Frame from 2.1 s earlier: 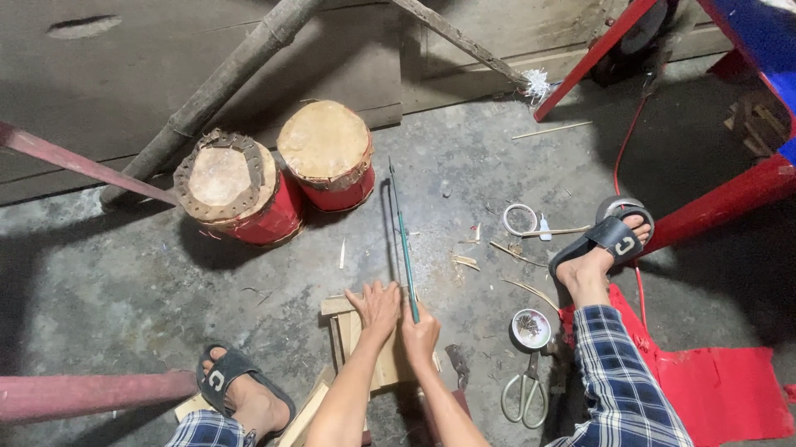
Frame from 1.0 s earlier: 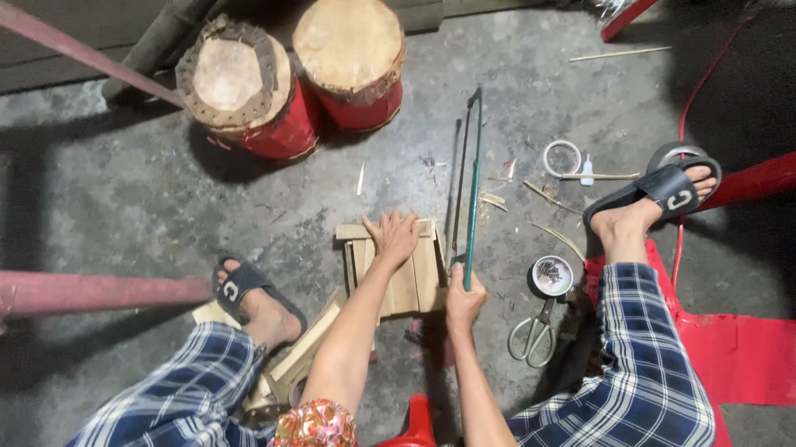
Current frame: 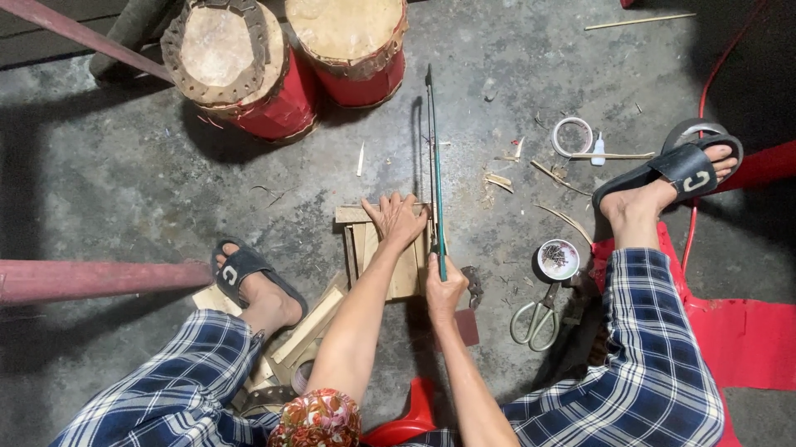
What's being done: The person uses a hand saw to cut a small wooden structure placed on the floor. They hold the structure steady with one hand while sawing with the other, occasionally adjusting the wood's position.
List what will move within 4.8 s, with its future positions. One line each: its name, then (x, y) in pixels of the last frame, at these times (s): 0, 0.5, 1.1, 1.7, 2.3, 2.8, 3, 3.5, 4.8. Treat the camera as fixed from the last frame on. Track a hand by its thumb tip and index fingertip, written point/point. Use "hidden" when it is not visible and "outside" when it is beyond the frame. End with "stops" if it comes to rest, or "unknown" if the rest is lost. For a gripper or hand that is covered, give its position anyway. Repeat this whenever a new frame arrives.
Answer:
green-framed hacksaw: (438, 180) (436, 180) (437, 157) (437, 180) (437, 152) (436, 152) (439, 179) (439, 172) (440, 160)
right hand: (434, 251)/(432, 271) (433, 247)/(432, 267) (431, 226)/(429, 242) (431, 240)/(426, 243) (429, 221)/(425, 225) (433, 221)/(427, 222) (434, 246)/(429, 254) (433, 241)/(428, 255) (435, 229)/(430, 242)

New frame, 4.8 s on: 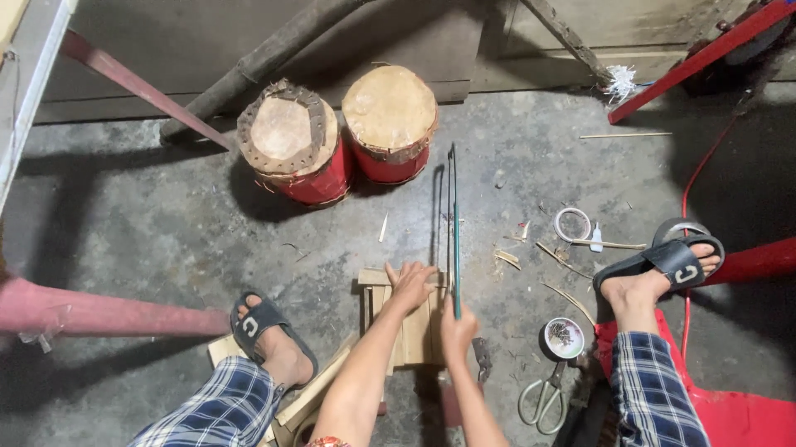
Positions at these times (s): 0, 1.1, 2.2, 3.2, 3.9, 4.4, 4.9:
green-framed hacksaw: (456, 236) (477, 249) (461, 251) (463, 242) (455, 240) (453, 232) (451, 233)
right hand: (449, 297)/(442, 310) (463, 318)/(459, 333) (452, 317)/(449, 337) (449, 308)/(443, 319) (448, 305)/(441, 313) (446, 296)/(439, 304) (445, 297)/(440, 296)

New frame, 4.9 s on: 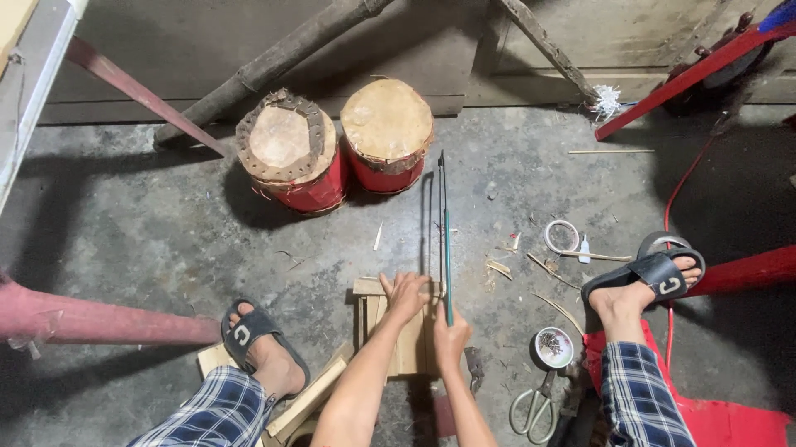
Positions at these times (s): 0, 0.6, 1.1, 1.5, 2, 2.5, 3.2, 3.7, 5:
green-framed hacksaw: (446, 242) (448, 264) (449, 253) (451, 255) (448, 239) (450, 233) (451, 252) (460, 261) (450, 248)
right hand: (440, 306)/(435, 305) (442, 325)/(436, 328) (442, 313)/(434, 321) (445, 315)/(438, 320) (442, 298)/(440, 309) (441, 297)/(439, 309) (445, 317)/(441, 333) (451, 327)/(446, 345) (445, 312)/(441, 326)

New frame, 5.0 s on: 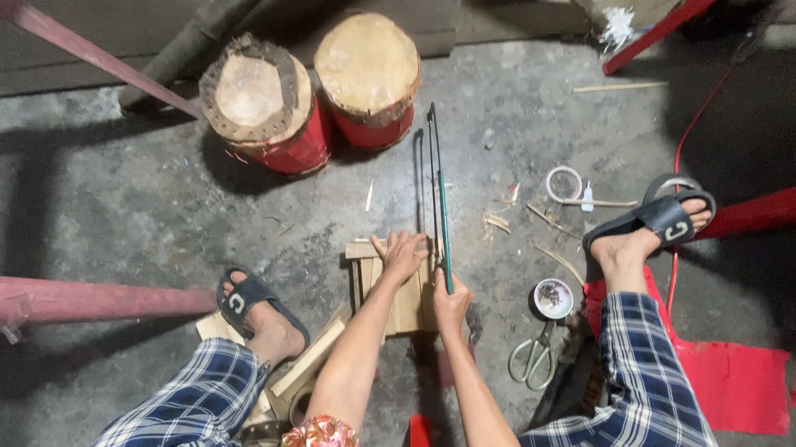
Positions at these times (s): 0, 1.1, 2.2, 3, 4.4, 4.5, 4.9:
right hand: (440, 270)/(437, 284) (438, 279)/(431, 286) (438, 268)/(433, 279) (436, 263)/(430, 269) (435, 270)/(432, 285) (437, 280)/(434, 297) (438, 278)/(432, 286)

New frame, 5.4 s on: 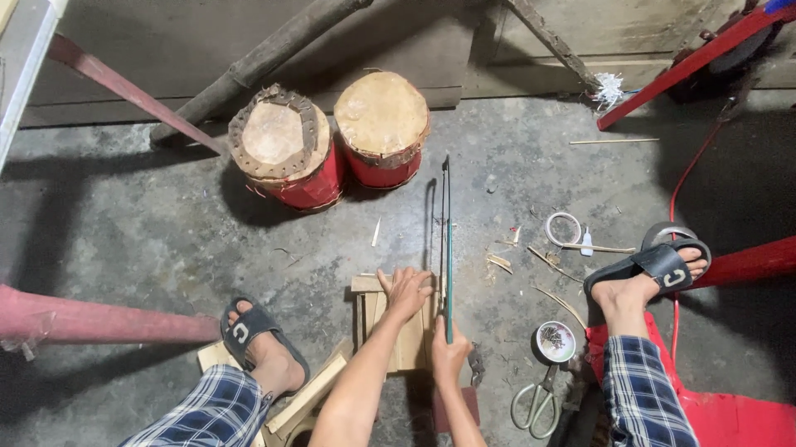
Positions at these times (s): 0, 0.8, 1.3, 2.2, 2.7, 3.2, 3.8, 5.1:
green-framed hacksaw: (449, 252) (443, 250) (446, 254) (444, 246) (445, 234) (447, 231) (498, 264) (495, 260)
left hand: (431, 288)/(430, 273) (426, 290)/(430, 275) (425, 290)/(430, 275) (426, 290)/(431, 276) (429, 289)/(430, 275) (432, 290)/(433, 276) (440, 296)/(435, 280) (438, 273)/(438, 275)
right hand: (441, 317)/(433, 325) (439, 311)/(432, 314) (439, 317)/(434, 325) (439, 308)/(432, 314) (439, 297)/(433, 302) (443, 293)/(437, 293) (480, 330)/(470, 337) (482, 326)/(472, 339)

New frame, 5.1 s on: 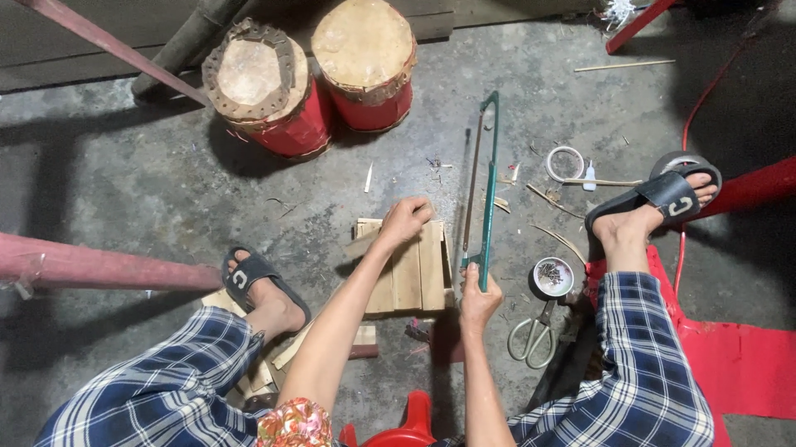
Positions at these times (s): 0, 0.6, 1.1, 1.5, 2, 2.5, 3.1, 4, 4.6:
green-framed hacksaw: (488, 194) (468, 193) (453, 190) (451, 191) (448, 191) (443, 197) (438, 178) (432, 171) (437, 195)
left hand: (430, 211)/(431, 213) (423, 238)/(421, 218) (426, 241)/(427, 221) (426, 241)/(427, 222) (428, 239)/(428, 221) (421, 217)/(416, 227) stops
right hand: (474, 261)/(465, 273) (459, 260)/(452, 275) (448, 258)/(443, 273) (446, 257)/(441, 274) (445, 257)/(443, 275) (438, 262)/(433, 275) (434, 246)/(431, 261) (433, 236)/(432, 249) (437, 259)/(433, 264)

